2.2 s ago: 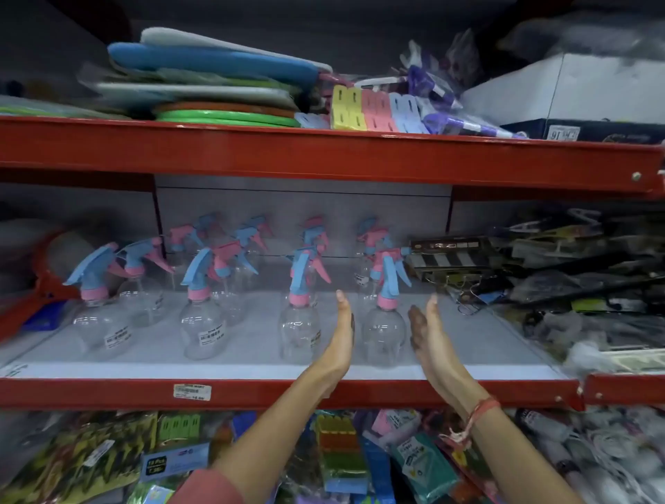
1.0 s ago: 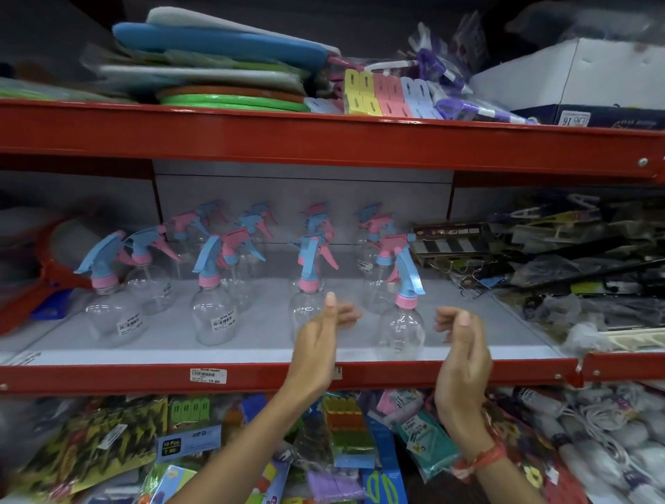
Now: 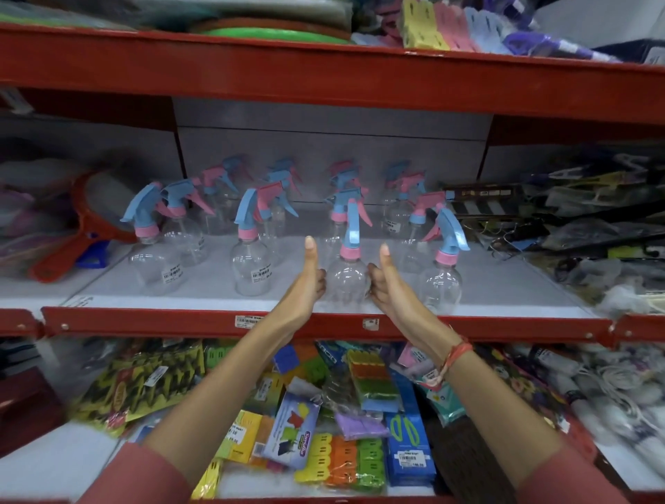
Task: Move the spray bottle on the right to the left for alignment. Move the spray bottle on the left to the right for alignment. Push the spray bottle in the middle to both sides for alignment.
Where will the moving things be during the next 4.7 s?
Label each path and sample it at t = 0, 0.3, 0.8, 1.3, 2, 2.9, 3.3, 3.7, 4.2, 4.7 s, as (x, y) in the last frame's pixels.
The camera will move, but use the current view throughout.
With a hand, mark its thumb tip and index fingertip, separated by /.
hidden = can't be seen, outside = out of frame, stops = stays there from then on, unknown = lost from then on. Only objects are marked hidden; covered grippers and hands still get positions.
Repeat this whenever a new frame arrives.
clear spray bottle with blue and pink trigger: (250, 256) (250, 256) (250, 256) (250, 256) (243, 271) stops
clear spray bottle with blue and pink trigger: (153, 254) (153, 254) (153, 254) (153, 254) (153, 254) (153, 254) (150, 256) (142, 265) (148, 265) (138, 265)
left hand: (313, 238)/(326, 265) (315, 244)/(328, 268) (198, 250)/(232, 256) (182, 217)/(217, 235) (178, 235)/(223, 266) (67, 232)/(110, 242) (62, 216)/(144, 263) (37, 229)/(128, 263) (30, 231)/(90, 264) (56, 226)/(131, 262)
right hand: (380, 248)/(367, 261) (381, 254)/(365, 263) (305, 256)/(288, 261) (260, 219)/(279, 232) (253, 242)/(241, 267) (155, 228)/(173, 226) (150, 222)/(169, 238) (152, 235)/(165, 252) (169, 218)/(182, 237) (157, 233)/(132, 258)

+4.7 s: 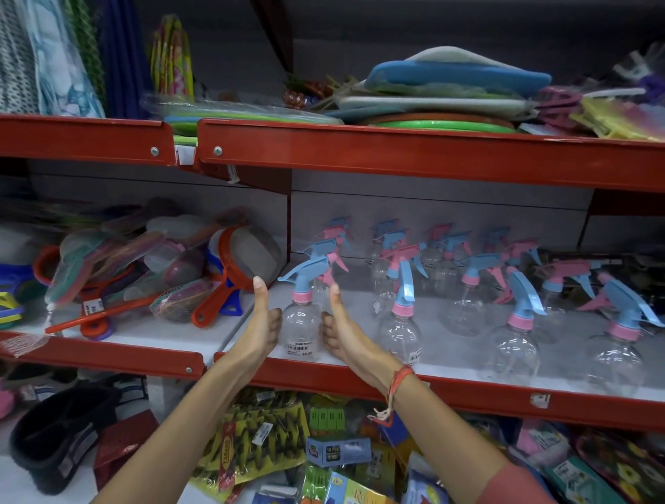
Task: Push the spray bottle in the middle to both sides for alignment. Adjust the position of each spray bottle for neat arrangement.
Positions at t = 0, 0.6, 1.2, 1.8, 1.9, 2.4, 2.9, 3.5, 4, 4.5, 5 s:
left hand: (258, 278)/(299, 314) (261, 281)/(283, 310) (264, 301)/(262, 306) (383, 315)/(371, 338) (384, 308)/(372, 334) (377, 296)/(373, 325) (378, 297)/(374, 322) (398, 308)/(415, 315) (514, 331)/(506, 330) (535, 317)/(500, 329) (516, 303)/(470, 316)
right hand: (334, 289)/(300, 311) (326, 292)/(326, 322) (356, 304)/(317, 353) (441, 303)/(418, 311) (433, 293)/(405, 311) (445, 299)/(421, 330) (451, 303)/(429, 336) (500, 316)/(453, 334) (585, 315)/(551, 319) (553, 299)/(496, 310) (571, 316)/(515, 328)

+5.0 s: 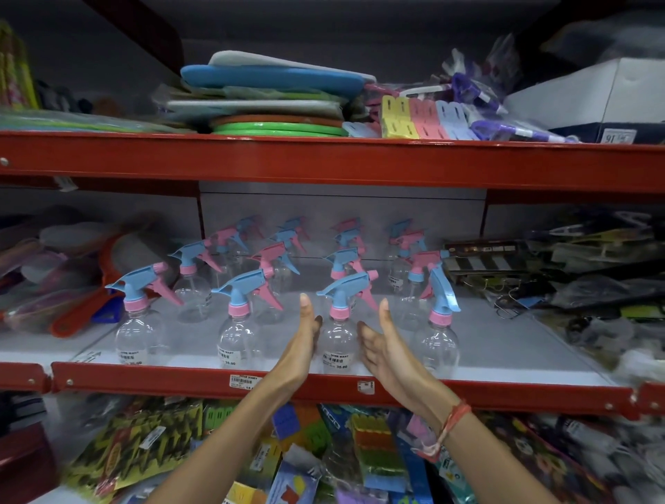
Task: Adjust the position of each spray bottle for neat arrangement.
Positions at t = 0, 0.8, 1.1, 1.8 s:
left hand: (306, 297)/(317, 310) (293, 338)/(326, 332) (384, 338)/(413, 348) (382, 308)/(403, 338)
right hand: (381, 305)/(360, 319) (422, 319)/(379, 342) (519, 305)/(458, 340) (480, 297)/(429, 330)

